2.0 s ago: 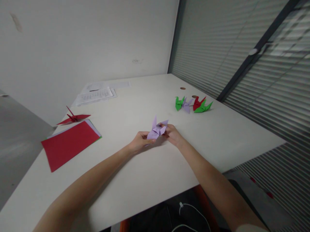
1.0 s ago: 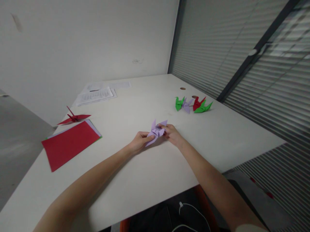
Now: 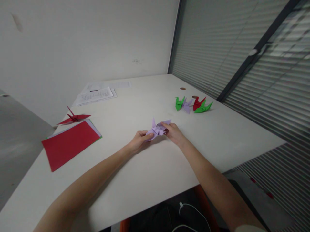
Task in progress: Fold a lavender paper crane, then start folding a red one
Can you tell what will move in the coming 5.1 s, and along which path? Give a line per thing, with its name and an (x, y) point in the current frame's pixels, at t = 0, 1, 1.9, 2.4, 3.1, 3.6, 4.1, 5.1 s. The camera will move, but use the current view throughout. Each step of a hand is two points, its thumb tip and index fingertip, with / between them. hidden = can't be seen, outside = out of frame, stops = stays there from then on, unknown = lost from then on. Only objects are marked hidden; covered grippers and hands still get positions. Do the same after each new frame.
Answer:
lavender paper crane: (157, 130) (147, 126) (152, 132) (154, 133) (153, 131) (151, 128) (151, 131) (180, 112)
left hand: (154, 134)/(154, 138) (145, 125)/(142, 125) (150, 129)/(147, 130) (152, 131)/(151, 129) (152, 129)/(149, 129) (146, 125)/(144, 125) (138, 121)/(146, 125) (141, 122)/(148, 128)
right hand: (160, 123)/(160, 125) (155, 127)/(152, 131) (155, 128)/(156, 129) (153, 133)/(153, 130) (155, 128)/(156, 128) (152, 131)/(154, 134) (152, 135)/(156, 138) (173, 112)/(174, 117)

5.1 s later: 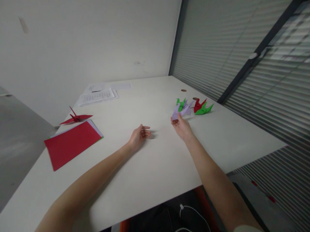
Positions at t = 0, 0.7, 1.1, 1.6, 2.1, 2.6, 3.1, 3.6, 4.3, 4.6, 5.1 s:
red paper sheet: (73, 143) (73, 143) (73, 143) (73, 143) (71, 139) (101, 121) (141, 132) (143, 128) (154, 138) (158, 145) (160, 147)
left hand: (142, 123)/(149, 129) (150, 128)/(150, 131) (152, 131)/(153, 134) (111, 139)/(112, 133) (83, 148)/(84, 149) (101, 129)/(102, 128) (143, 145)/(145, 145) (138, 140)/(140, 140) (154, 165)/(151, 163) (164, 190)/(165, 168) (168, 203)/(171, 167)
right hand: (174, 114)/(175, 119) (171, 123)/(175, 119) (159, 131)/(158, 132) (159, 132)/(157, 132) (159, 132)/(157, 131) (159, 131)/(156, 129) (157, 135)/(151, 128) (159, 142)/(155, 133) (165, 127)/(163, 129) (163, 128)/(163, 130) (162, 129)/(163, 130)

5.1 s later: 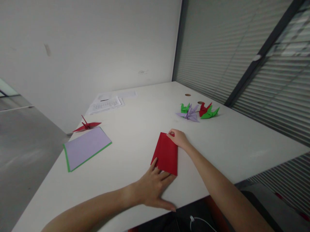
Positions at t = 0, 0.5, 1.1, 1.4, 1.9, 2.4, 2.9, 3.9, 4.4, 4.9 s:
left hand: (177, 213)/(178, 174) (181, 218)/(177, 175) (180, 218)/(178, 176) (180, 217)/(178, 176) (180, 218)/(178, 176) (180, 216)/(177, 177) (182, 216)/(178, 179) (180, 206)/(172, 170) stops

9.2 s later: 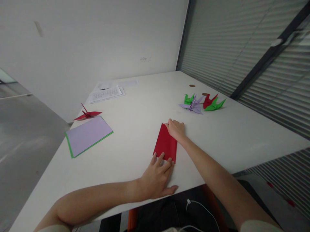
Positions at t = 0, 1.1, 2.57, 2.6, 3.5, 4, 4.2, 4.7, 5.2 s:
left hand: (178, 189)/(176, 163) (178, 189)/(177, 162) (179, 189)/(179, 162) (179, 190)/(179, 162) (177, 187)/(180, 159) (177, 187)/(180, 158) (177, 187)/(180, 158) (177, 187)/(181, 158) (178, 185)/(179, 156)
right hand: (165, 123)/(169, 124) (165, 123)/(169, 124) (165, 123)/(169, 124) (165, 123)/(169, 124) (166, 121)/(171, 120) (171, 116)/(173, 116) (159, 135)/(161, 127) (166, 115)/(167, 111) (160, 137)/(159, 126)

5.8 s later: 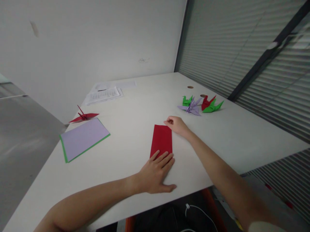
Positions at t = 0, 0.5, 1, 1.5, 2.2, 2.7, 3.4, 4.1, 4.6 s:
red paper sheet: (162, 142) (161, 142) (157, 133) (149, 130) (157, 138) (155, 130) (151, 134) (160, 144) (160, 144)
left hand: (177, 190)/(177, 160) (175, 188)/(176, 161) (163, 153)/(159, 134) (144, 123)/(147, 122) (156, 154)/(158, 138) (141, 125)/(136, 118) (152, 142)/(155, 142) (171, 186)/(173, 160) (172, 189)/(172, 160)
right hand: (164, 122)/(165, 125) (168, 125)/(168, 125) (162, 125)/(167, 122) (158, 129)/(159, 116) (163, 137)/(159, 136) (164, 127)/(162, 119) (162, 133)/(160, 133) (159, 133)/(157, 135) (158, 133)/(157, 134)

